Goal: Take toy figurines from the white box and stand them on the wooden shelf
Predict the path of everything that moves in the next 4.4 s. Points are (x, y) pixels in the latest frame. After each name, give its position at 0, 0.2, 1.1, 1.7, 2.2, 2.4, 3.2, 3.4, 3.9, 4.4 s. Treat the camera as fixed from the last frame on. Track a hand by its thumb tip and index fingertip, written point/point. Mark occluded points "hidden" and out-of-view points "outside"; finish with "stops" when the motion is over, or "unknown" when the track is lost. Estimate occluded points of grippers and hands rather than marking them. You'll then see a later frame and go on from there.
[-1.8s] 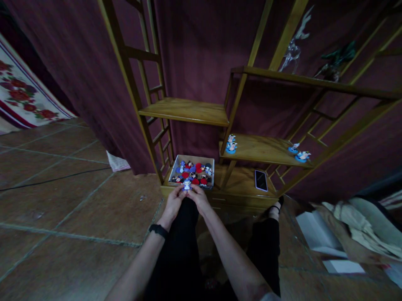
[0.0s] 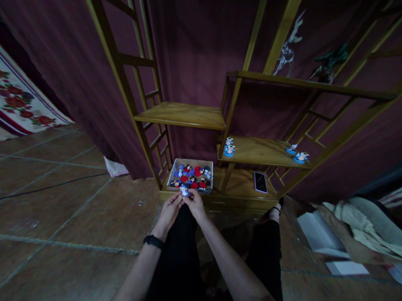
white and purple duck figurine on a purple base: (184, 191) (182, 191) (187, 191) (190, 192) (190, 194) (191, 192) (191, 193) (190, 193) (193, 192) (213, 182)
left hand: (183, 197)/(183, 192) (180, 196)/(181, 194) (188, 199)/(185, 191) (191, 200)/(189, 192) (191, 201)/(190, 193) (192, 200)/(190, 192) (191, 200)/(190, 193) (190, 199)/(190, 194) (193, 199)/(191, 192) (209, 189)/(209, 187)
right hand: (184, 197)/(186, 191) (187, 196)/(185, 191) (192, 193)/(190, 191) (192, 194)/(191, 192) (191, 195)/(191, 194) (194, 195)/(193, 193) (194, 196)/(193, 194) (193, 197)/(193, 193) (195, 195)/(194, 192) (222, 187)/(218, 186)

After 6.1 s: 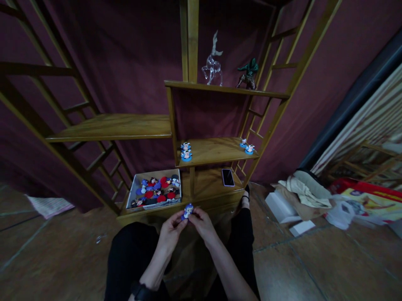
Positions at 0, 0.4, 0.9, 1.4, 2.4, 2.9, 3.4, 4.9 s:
white and purple duck figurine on a purple base: (187, 212) (181, 204) (178, 203) (176, 202) (179, 200) (170, 207) stops
left hand: (189, 221)/(187, 212) (181, 215)/(179, 206) (179, 213)/(175, 200) (176, 215)/(174, 203) (177, 210)/(177, 200) (172, 216)/(170, 204) (166, 225)/(171, 208) (168, 216)/(173, 207)
right hand: (188, 216)/(186, 214) (190, 206)/(187, 205) (182, 206)/(181, 201) (181, 207)/(180, 203) (183, 209)/(183, 198) (174, 213)/(172, 205) (171, 217)/(170, 209) (177, 214)/(175, 209)

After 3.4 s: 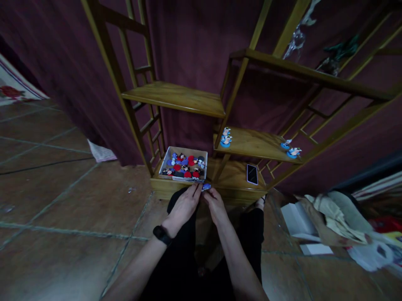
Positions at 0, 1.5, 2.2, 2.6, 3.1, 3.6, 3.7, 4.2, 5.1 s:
white and purple duck figurine on a purple base: (206, 186) (203, 185) (220, 182) (256, 141) (238, 129) (237, 133) stops
left hand: (197, 198)/(204, 185) (201, 191)/(204, 185) (217, 192)/(214, 180) unknown
right hand: (204, 193)/(203, 186) (208, 192)/(207, 187) (220, 186)/(222, 181) (255, 142)/(258, 140) (238, 132)/(240, 130) (233, 137)/(235, 132) (234, 137)/(235, 132) (233, 160)/(230, 156) (188, 166)/(186, 166)

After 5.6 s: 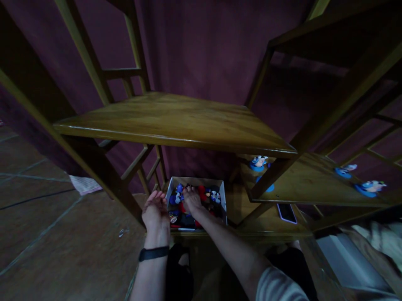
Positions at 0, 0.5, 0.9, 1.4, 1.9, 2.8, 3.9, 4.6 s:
small white duck figurine with purple bow: hidden (192, 194) (205, 206) (220, 228) (233, 229) (234, 265) (228, 270) (229, 261)
round purple figurine base: (195, 196) (195, 196) (195, 196) (202, 204) (214, 218) (213, 259) (219, 271) (222, 269)
left hand: (161, 200)/(157, 193) (176, 195)/(175, 191) (185, 202)/(189, 201) (195, 200)/(194, 194) (214, 218)/(211, 209) (208, 260)/(217, 258) (217, 275)/(222, 265) (219, 268)/(225, 262)
right hand: (185, 198)/(183, 194) (195, 192)/(194, 192) (207, 205)/(208, 203) (226, 229)/(224, 226) (240, 231)/(237, 224) (234, 275)/(233, 256) (233, 278)/(226, 257) (230, 266)/(225, 251)

